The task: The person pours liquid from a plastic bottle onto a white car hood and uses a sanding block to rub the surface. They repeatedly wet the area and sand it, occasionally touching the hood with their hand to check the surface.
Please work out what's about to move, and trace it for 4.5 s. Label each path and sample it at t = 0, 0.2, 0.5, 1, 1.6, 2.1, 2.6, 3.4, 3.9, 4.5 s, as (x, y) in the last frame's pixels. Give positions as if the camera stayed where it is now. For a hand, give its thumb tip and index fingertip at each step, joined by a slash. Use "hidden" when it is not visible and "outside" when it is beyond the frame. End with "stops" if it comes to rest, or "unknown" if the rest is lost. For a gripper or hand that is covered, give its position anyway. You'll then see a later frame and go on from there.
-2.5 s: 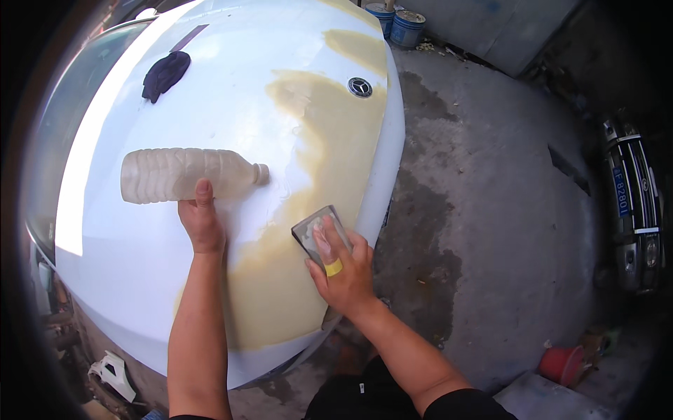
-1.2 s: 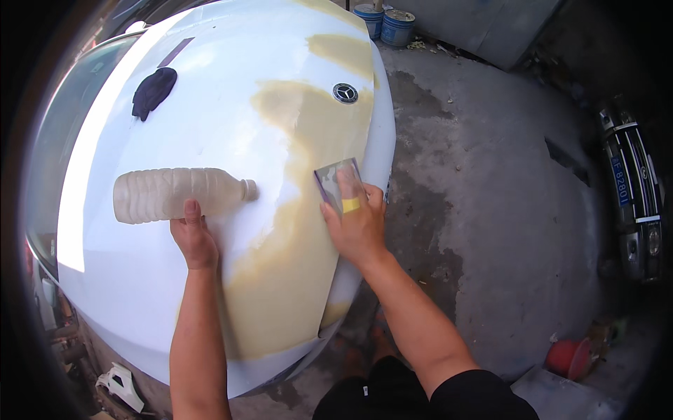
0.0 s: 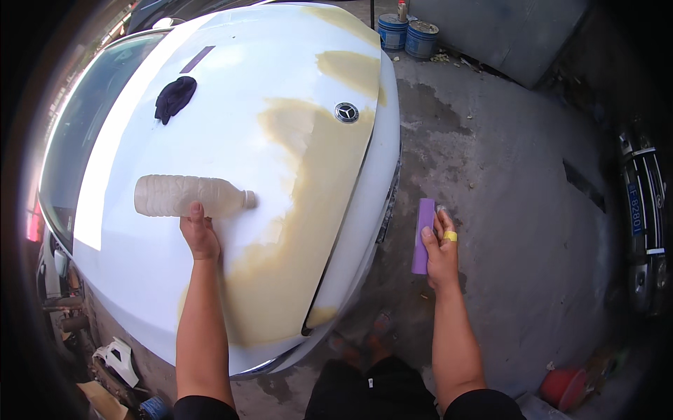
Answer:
clear plastic water bottle: (192, 196) (194, 192) (211, 241) (280, 335) (253, 341) (221, 352) (297, 333) (332, 354) (353, 357) (322, 367)
sanding block with purple sandpaper: (425, 236) (427, 285) (411, 309) (324, 315) (281, 322) (206, 160) (217, 169) stops
left hand: (192, 202)/(198, 189) (199, 197)/(202, 183) (236, 242)/(221, 212) (259, 328)/(276, 315) (252, 337)/(238, 328) (234, 342)/(190, 326) (288, 347)/(268, 323) (280, 262)/(241, 233) (344, 265)/(334, 228) (243, 279)/(205, 262)
right hand: (426, 228)/(440, 211) (429, 281)/(439, 260) (416, 306)/(415, 281) (338, 310)/(302, 300) (281, 318)/(258, 300) (199, 188)/(211, 136) (287, 340)/(308, 286) (329, 360)/(339, 311) (352, 363)/(364, 316) (320, 377)/(325, 325)

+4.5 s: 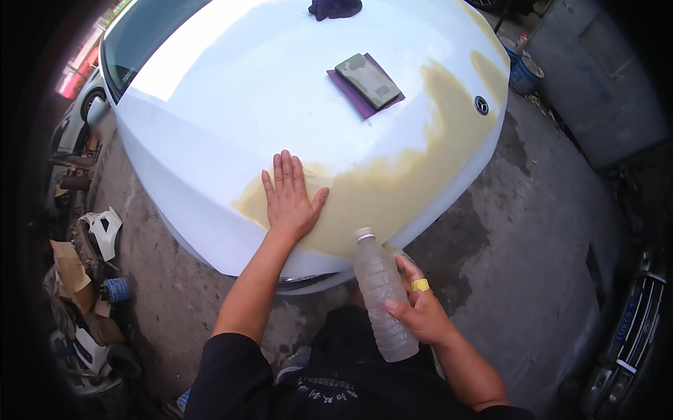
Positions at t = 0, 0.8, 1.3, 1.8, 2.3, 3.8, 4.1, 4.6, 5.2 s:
clear plastic water bottle: (384, 297) (382, 311) (398, 313) (397, 322) (420, 317) (387, 294) (422, 288) (415, 289) (459, 264)
left hand: (323, 189)/(292, 157) (268, 206)/(240, 177) (396, 239)/(391, 202) (275, 227)/(253, 200) (382, 249)/(378, 213) (349, 191)/(321, 156) (429, 171)/(419, 129) (414, 212)/(429, 182) (466, 146)/(463, 113)
right hand: (387, 303)/(396, 260) (384, 314)/(385, 271) (401, 317)/(406, 274) (398, 326)/(400, 283) (424, 317)/(426, 279) (391, 295)/(395, 254) (430, 289)/(439, 255) (425, 289)/(434, 260) (471, 262)/(469, 236)

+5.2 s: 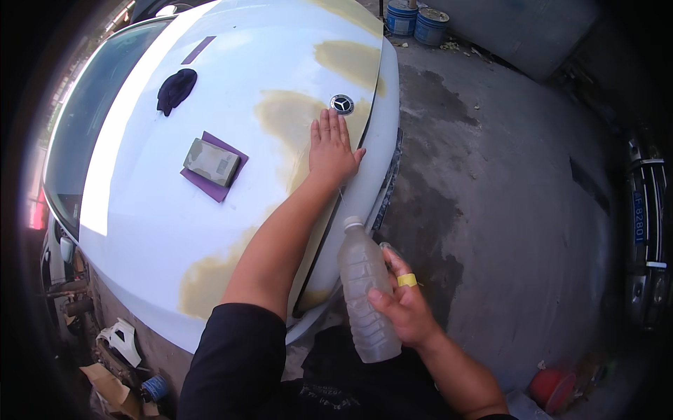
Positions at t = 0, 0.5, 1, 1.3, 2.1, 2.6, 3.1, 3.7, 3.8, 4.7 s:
clear plastic water bottle: (368, 293) (409, 222) (414, 205) (397, 184) (362, 195) (384, 198) (386, 208) (397, 200) (399, 195) (433, 197)
left hand: (361, 149)/(341, 116) (324, 135)/(304, 106) (280, 112)/(246, 102) (300, 99)/(268, 84) (288, 93)/(261, 78) (349, 183)/(334, 143) (294, 109)/(263, 93) (321, 151)/(290, 120) (332, 125)/(302, 95) (388, 124)/(373, 93)
right hand: (372, 292)/(380, 253) (388, 244)/(381, 208) (388, 242)/(381, 203) (379, 224)/(379, 187) (359, 232)/(363, 193) (378, 228)/(378, 195) (375, 242)/(374, 202) (378, 236)/(374, 201) (381, 232)/(378, 195) (418, 222)/(420, 194)

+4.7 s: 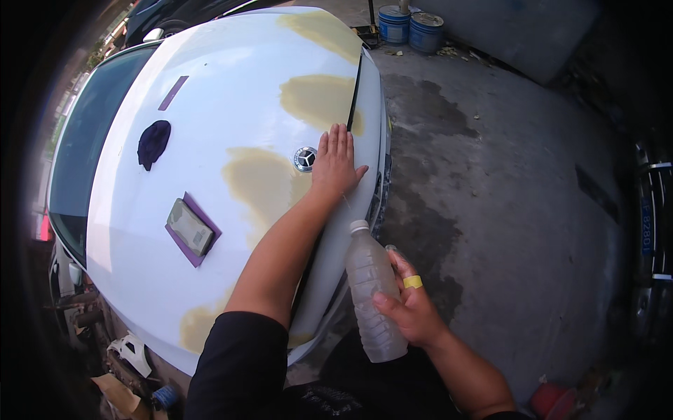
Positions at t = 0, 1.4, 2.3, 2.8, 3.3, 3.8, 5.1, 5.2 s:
clear plastic water bottle: (374, 294) (164, 303) (137, 300) (156, 302) (161, 320) stops
sanding block with purple sandpaper: (191, 228) (191, 228) (200, 217) (193, 218) (167, 245) (182, 264) (261, 249) (263, 244)
left hand: (364, 165)/(347, 131) (173, 299)/(174, 279) (131, 308)/(133, 273) (142, 298)/(146, 270) (154, 292)/(164, 283) (174, 268)/(181, 251) (243, 257)/(257, 229) (244, 256)/(259, 227)
right hand: (375, 296)/(388, 255) (233, 246)/(235, 201) (207, 230)/(201, 184) (205, 231)/(190, 188) (171, 251)/(166, 197) (194, 274)/(179, 225) (286, 269)/(260, 222) (288, 265)/(266, 213)

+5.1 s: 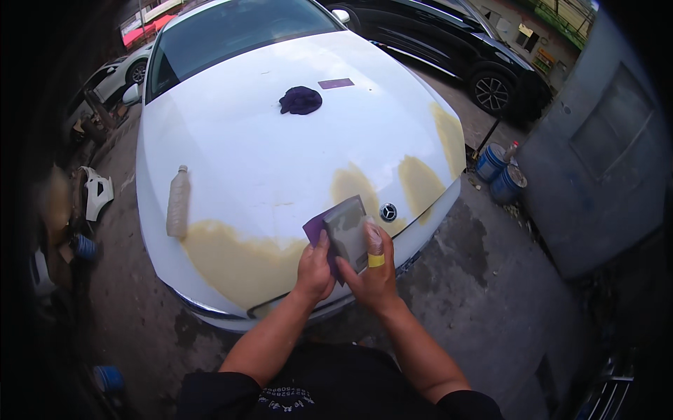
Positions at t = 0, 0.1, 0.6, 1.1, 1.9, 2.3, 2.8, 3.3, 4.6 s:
sanding block with purple sandpaper: (345, 235) (349, 234) (345, 230) (337, 245) (220, 355) (157, 388) (145, 396) (152, 399) (220, 405)
left hand: (323, 230)/(342, 223) (325, 229)/(345, 223) (320, 228)/(346, 220) (310, 245)/(335, 235) (209, 360)/(220, 336) (157, 390)/(161, 371) (148, 401)/(150, 382) (166, 402)/(160, 392) (225, 406)/(224, 408)
right hand: (342, 258)/(367, 223) (346, 257)/(373, 221) (342, 258)/(365, 222) (335, 272)/(352, 238) (241, 368)/(221, 345) (179, 398)/(150, 382) (165, 404)/(136, 387) (145, 393)/(129, 367) (282, 398)/(281, 389)

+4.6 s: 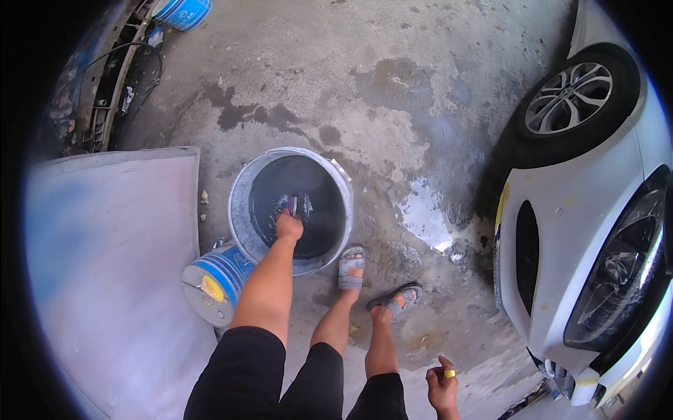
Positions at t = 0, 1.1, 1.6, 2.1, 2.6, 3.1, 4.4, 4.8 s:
sanding block with purple sandpaper: (293, 207) outside hidden hidden outside outside (590, 408) (590, 412)
left hand: (298, 216)/(289, 212) outside unknown
right hand: (431, 373)/(440, 359) outside/(602, 394) unknown

